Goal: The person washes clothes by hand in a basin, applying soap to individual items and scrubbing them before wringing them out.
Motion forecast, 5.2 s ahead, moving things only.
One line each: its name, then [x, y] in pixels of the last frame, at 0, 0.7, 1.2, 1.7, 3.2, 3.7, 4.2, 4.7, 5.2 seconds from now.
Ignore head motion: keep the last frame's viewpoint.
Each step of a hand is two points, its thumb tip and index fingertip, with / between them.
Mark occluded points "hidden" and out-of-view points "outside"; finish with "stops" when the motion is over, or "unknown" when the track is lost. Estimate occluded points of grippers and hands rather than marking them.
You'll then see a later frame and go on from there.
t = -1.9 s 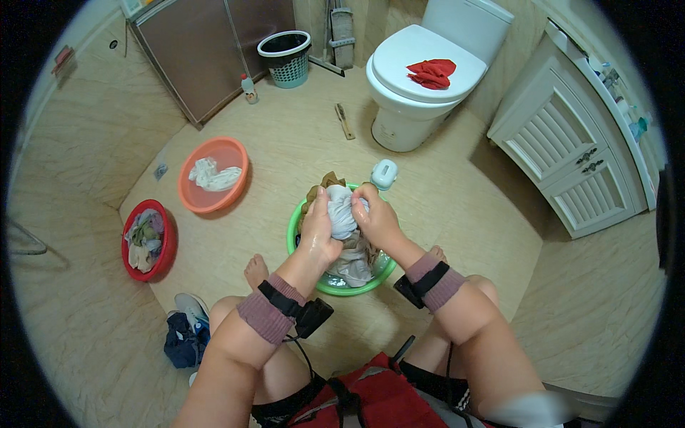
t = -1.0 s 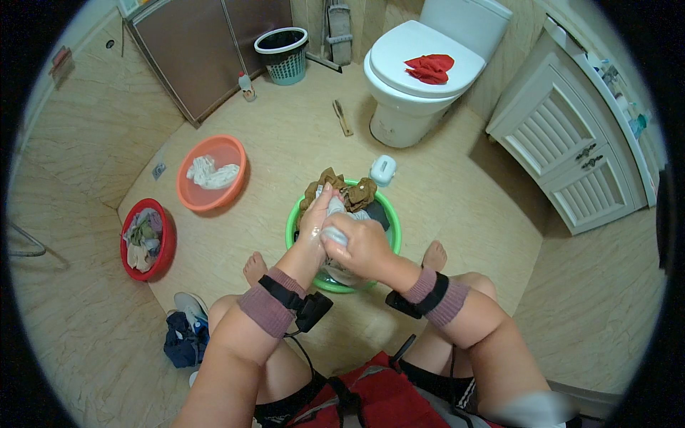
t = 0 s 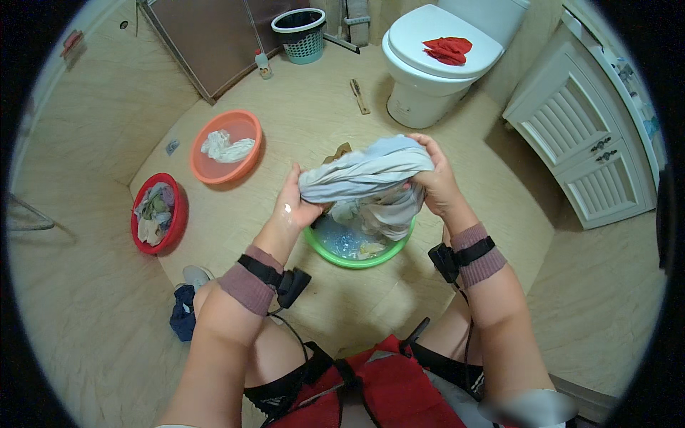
white garment: [369, 178] [370, 218] [367, 219] [367, 219] [358, 222] [366, 219] stops
left hand: [297, 162]/[316, 166] [337, 226]/[340, 226] [336, 226]/[341, 231] [351, 232]/[357, 227] [344, 217]/[347, 209] [337, 230]/[332, 232] [333, 225]/[328, 226] [335, 227]/[347, 224] [331, 229]/[330, 232]
right hand: [407, 171]/[407, 138] [366, 241]/[354, 225] [360, 243]/[355, 235] [356, 231]/[357, 218] [354, 218]/[349, 205] [363, 243]/[357, 220] [347, 239]/[346, 229] [340, 219]/[351, 217] [359, 248]/[361, 248]

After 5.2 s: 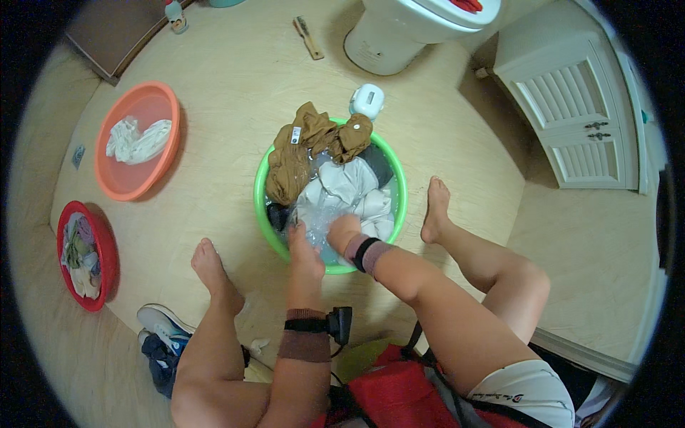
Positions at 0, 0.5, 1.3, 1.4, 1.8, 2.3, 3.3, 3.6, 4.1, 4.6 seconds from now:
white garment: [342, 198] [340, 210] [342, 199] [338, 201] [336, 203] [337, 199] [340, 212] [339, 203] [335, 204] [335, 211]
left hand: [298, 222]/[294, 221] [298, 226]/[311, 217] [298, 221]/[300, 218] [291, 219]/[300, 214] [302, 229]/[315, 218] [308, 222]/[299, 224] [314, 217]/[313, 209] [327, 224]/[302, 221] [296, 216]/[312, 208] [302, 212]/[313, 203]
right hand: [333, 233]/[334, 230] [322, 283]/[314, 272] [335, 233]/[329, 226] [326, 227]/[318, 213] [311, 264]/[309, 249] [334, 235]/[323, 214] [327, 213]/[329, 197] [336, 233]/[327, 220] [330, 250]/[321, 238] [335, 206]/[337, 192]

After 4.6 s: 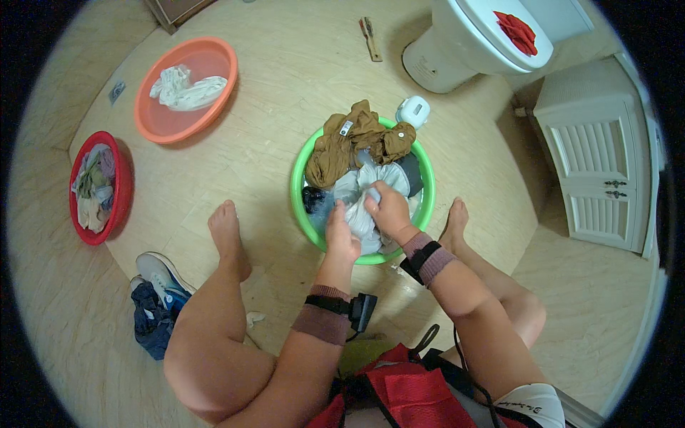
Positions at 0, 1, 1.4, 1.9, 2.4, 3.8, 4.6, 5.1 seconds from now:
left hand: [335, 199]/[346, 193] [329, 209]/[339, 200] [356, 219]/[339, 203] [331, 203]/[340, 201] [349, 204]/[358, 198] [352, 206]/[342, 194] [334, 200]/[344, 191] [348, 205]/[332, 197]
right hand: [367, 201]/[373, 188] [340, 249]/[335, 232] [367, 220]/[361, 195] [359, 211]/[352, 201] [362, 207]/[357, 193] [381, 201]/[373, 183] [359, 249]/[349, 238] [377, 210]/[369, 193]

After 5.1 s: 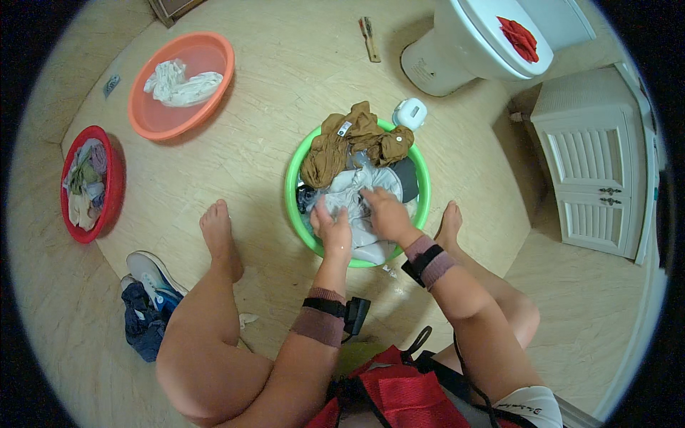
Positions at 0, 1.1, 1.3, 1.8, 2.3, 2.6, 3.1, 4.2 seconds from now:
white garment: [360, 209] [364, 209] [375, 227] [395, 232] [356, 198] [348, 193] [342, 200] [370, 198]
left hand: [343, 207]/[327, 198] [349, 195]/[372, 190] [363, 222]/[380, 216] [369, 212]/[365, 190] [351, 238]/[354, 201] [349, 244]/[349, 212] [343, 241]/[339, 232] [358, 228]/[362, 193]
right hand: [372, 212]/[364, 196] [385, 196]/[384, 202] [393, 186]/[362, 203] [430, 267]/[413, 244] [366, 226]/[364, 207] [361, 228]/[357, 220] [353, 240]/[353, 238] [379, 217]/[372, 201]

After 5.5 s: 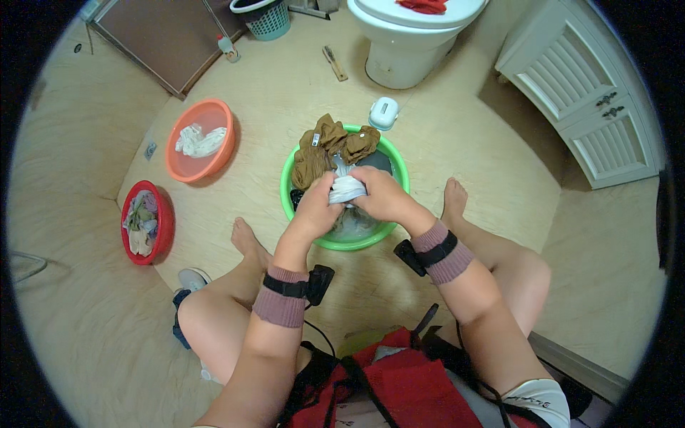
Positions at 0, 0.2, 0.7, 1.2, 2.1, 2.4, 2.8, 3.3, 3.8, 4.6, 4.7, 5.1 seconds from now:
left hand: [339, 202]/[338, 184] [334, 193]/[334, 172] [347, 233]/[348, 199] [346, 234]/[347, 220] [338, 196]/[337, 177] [335, 222]/[336, 194] [336, 233]/[338, 221] [339, 239]/[337, 233] [329, 196]/[330, 180] [343, 234]/[344, 218] [345, 237]/[345, 228] [341, 235]/[338, 229]
right hand: [357, 198]/[351, 185] [362, 190]/[355, 173] [357, 214]/[350, 203] [358, 234]/[357, 225] [354, 185]/[350, 170] [357, 207]/[350, 201] [351, 225]/[350, 222] [356, 229]/[355, 224] [349, 192]/[345, 177] [355, 228]/[352, 219] [357, 234]/[355, 229] [353, 222]/[350, 216]

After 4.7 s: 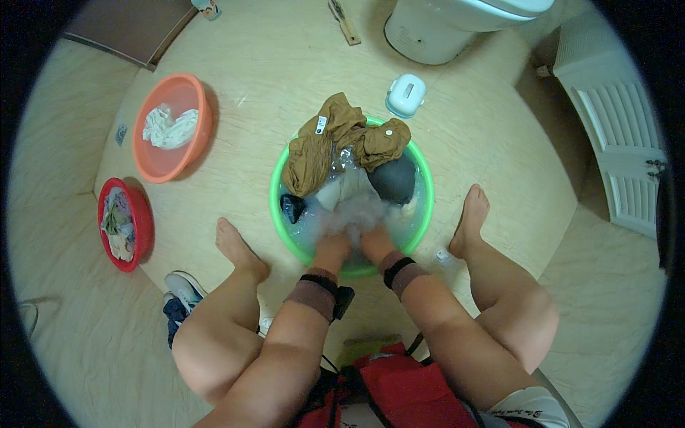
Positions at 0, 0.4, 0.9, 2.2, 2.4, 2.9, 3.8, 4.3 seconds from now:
white garment: [349, 200] [343, 199] [354, 261] [349, 203] [351, 234] [347, 209] [341, 199] [370, 299]
left hand: [346, 241]/[346, 228] [342, 241]/[338, 232] [330, 257]/[334, 231] [340, 236]/[339, 217] [334, 248]/[336, 222] [335, 236]/[333, 209] [344, 241]/[337, 219] [345, 280]/[361, 220]
right hand: [360, 238]/[358, 231] [357, 230]/[353, 221] [370, 271]/[364, 252] [359, 227]/[356, 219] [363, 249]/[360, 237] [360, 224]/[354, 212] [355, 230]/[353, 221] [365, 312]/[403, 167]

